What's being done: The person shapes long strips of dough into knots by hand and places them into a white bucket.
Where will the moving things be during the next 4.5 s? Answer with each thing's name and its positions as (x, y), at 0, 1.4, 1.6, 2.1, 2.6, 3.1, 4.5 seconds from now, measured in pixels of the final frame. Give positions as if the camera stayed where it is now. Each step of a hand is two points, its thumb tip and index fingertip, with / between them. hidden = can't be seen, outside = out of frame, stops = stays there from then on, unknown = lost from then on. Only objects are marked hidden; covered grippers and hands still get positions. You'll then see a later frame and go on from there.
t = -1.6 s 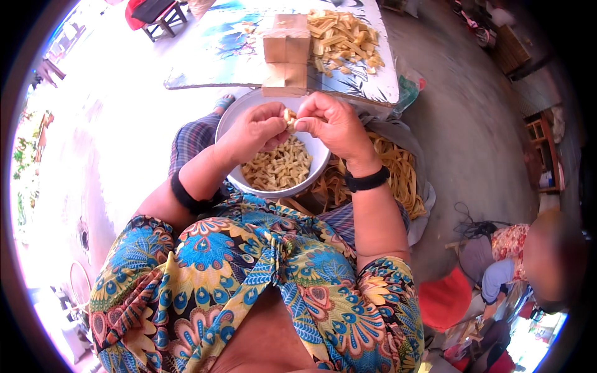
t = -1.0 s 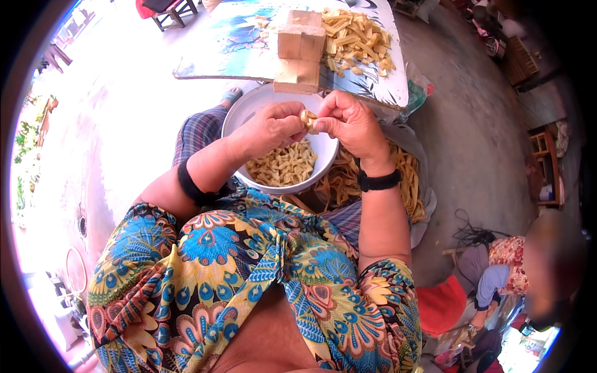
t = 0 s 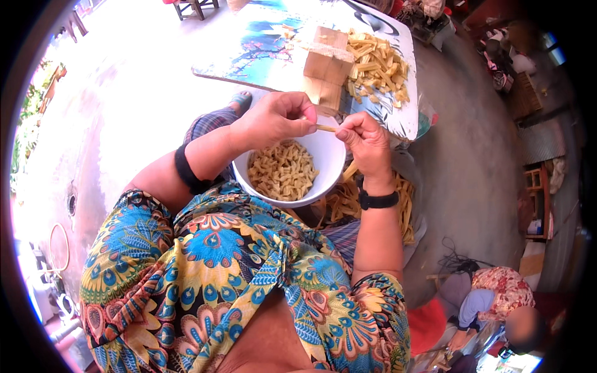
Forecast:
yellow dough strip: (326, 129) (344, 95) (339, 98) (336, 102) (331, 132) (354, 132) (389, 124)
left hand: (314, 126)/(311, 122) (320, 106)/(347, 93) (328, 99)/(348, 92) (330, 103)/(344, 91) (325, 132)/(321, 137) (318, 138)/(313, 152) (338, 147)/(353, 134)
right hand: (336, 130)/(344, 129) (334, 117)/(332, 109) (331, 117)/(331, 113) (345, 105)/(346, 108) (335, 130)/(343, 131) (372, 131)/(375, 131) (412, 115)/(401, 110)

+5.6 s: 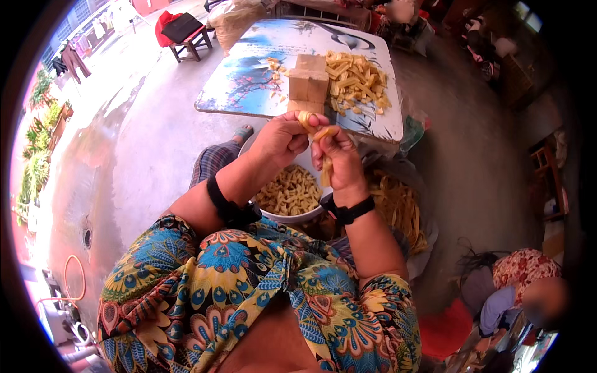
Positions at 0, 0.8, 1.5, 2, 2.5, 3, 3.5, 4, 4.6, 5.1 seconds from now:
yellow dough strip: (322, 132) (316, 146) (321, 141) (314, 125) (339, 115) (342, 136) (324, 137) (311, 110) (337, 128) hidden
small knotted dough piece: hidden hidden hidden hidden (283, 119) (289, 144) hidden hidden hidden hidden
left hand: (309, 125)/(318, 118) (306, 144)/(309, 148) (312, 139)/(314, 136) (299, 121)/(295, 119) (292, 104)/(292, 111) (280, 113)/(296, 133) (309, 123)/(309, 122) (300, 107)/(301, 108) (284, 100)/(285, 105) (269, 61)/(269, 65)
right hand: (324, 134)/(323, 139) (327, 139)/(333, 135) (331, 137)/(333, 135) (322, 127)/(325, 128) (340, 110)/(339, 112) (346, 120)/(341, 119) (323, 125)/(322, 125) (319, 110)/(321, 111) (342, 106)/(330, 114) (388, 134)/(383, 132)

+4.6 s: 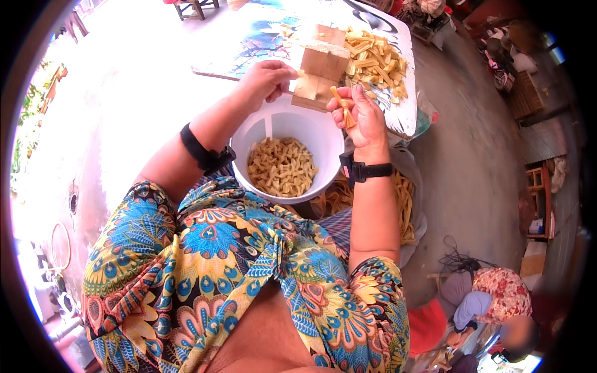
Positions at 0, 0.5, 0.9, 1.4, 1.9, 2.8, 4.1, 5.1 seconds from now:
bunch of long dough strips: hidden hidden hidden hidden (362, 201) (361, 192) (495, 166) (325, 166)
left hand: (292, 71)/(292, 77) (280, 28)/(279, 32) (251, 20)/(256, 21) (191, 56)/(197, 67) (221, 117)/(225, 123) (232, 142)/(226, 154) (275, 175)/(270, 180) (260, 152)/(267, 149)
right hand: (355, 87)/(340, 94) (398, 125)/(393, 122) (375, 182)/(374, 186) (324, 188)/(321, 185) (303, 209)/(299, 204) (344, 203)/(354, 177) (563, 151)/(565, 148) (275, 168)/(273, 159)

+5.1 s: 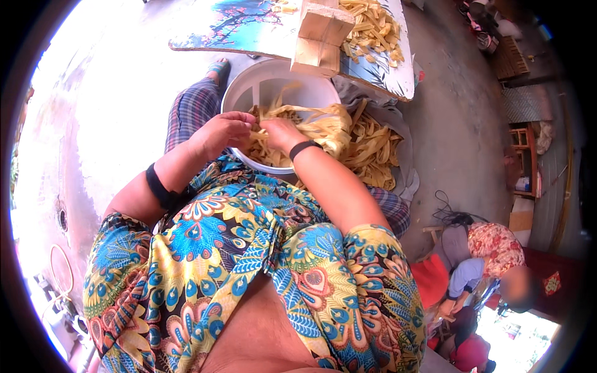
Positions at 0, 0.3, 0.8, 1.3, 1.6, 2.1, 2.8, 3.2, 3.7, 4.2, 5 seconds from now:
bunch of long dough strips: (319, 129) (309, 139) (299, 147) stops
yellow dough strip: hidden hidden (285, 124) (257, 99) (247, 87) (269, 62) (335, 70) (285, 114) (296, 79) (296, 72) (295, 70)
left hand: (248, 125)/(254, 121) (257, 126)/(264, 123) (279, 125)/(280, 112) (231, 82)/(232, 78) (192, 55)/(203, 52) (186, 56)/(194, 57) (190, 70)/(193, 60) (215, 77)/(221, 72) (258, 92)/(262, 93) (275, 104)/(284, 101) (275, 92)/(299, 68)
right hand: (267, 139)/(263, 130) (283, 132)/(279, 114) (296, 113)/(291, 100) (316, 111)/(312, 108) (282, 123)/(285, 97) (302, 80)/(304, 78) (446, 102)/(448, 103) (428, 119)/(433, 116) (330, 85)/(336, 75) (274, 115)/(284, 90) (296, 96)/(290, 87)

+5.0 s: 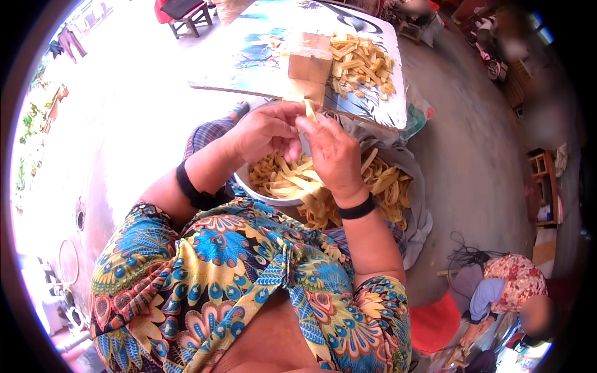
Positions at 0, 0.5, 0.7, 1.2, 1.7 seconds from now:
yellow dough strip: (311, 112) (314, 121) (310, 120) (309, 137) (338, 114)
left hand: (293, 130)/(314, 111) (306, 119)/(318, 113) (312, 123)/(324, 117) (300, 139)/(300, 138) (288, 114)/(293, 127)
right hand: (311, 135)/(306, 127) (318, 128)/(316, 126) (325, 123)/(327, 123) (315, 142)/(324, 136) (374, 127)/(371, 122)

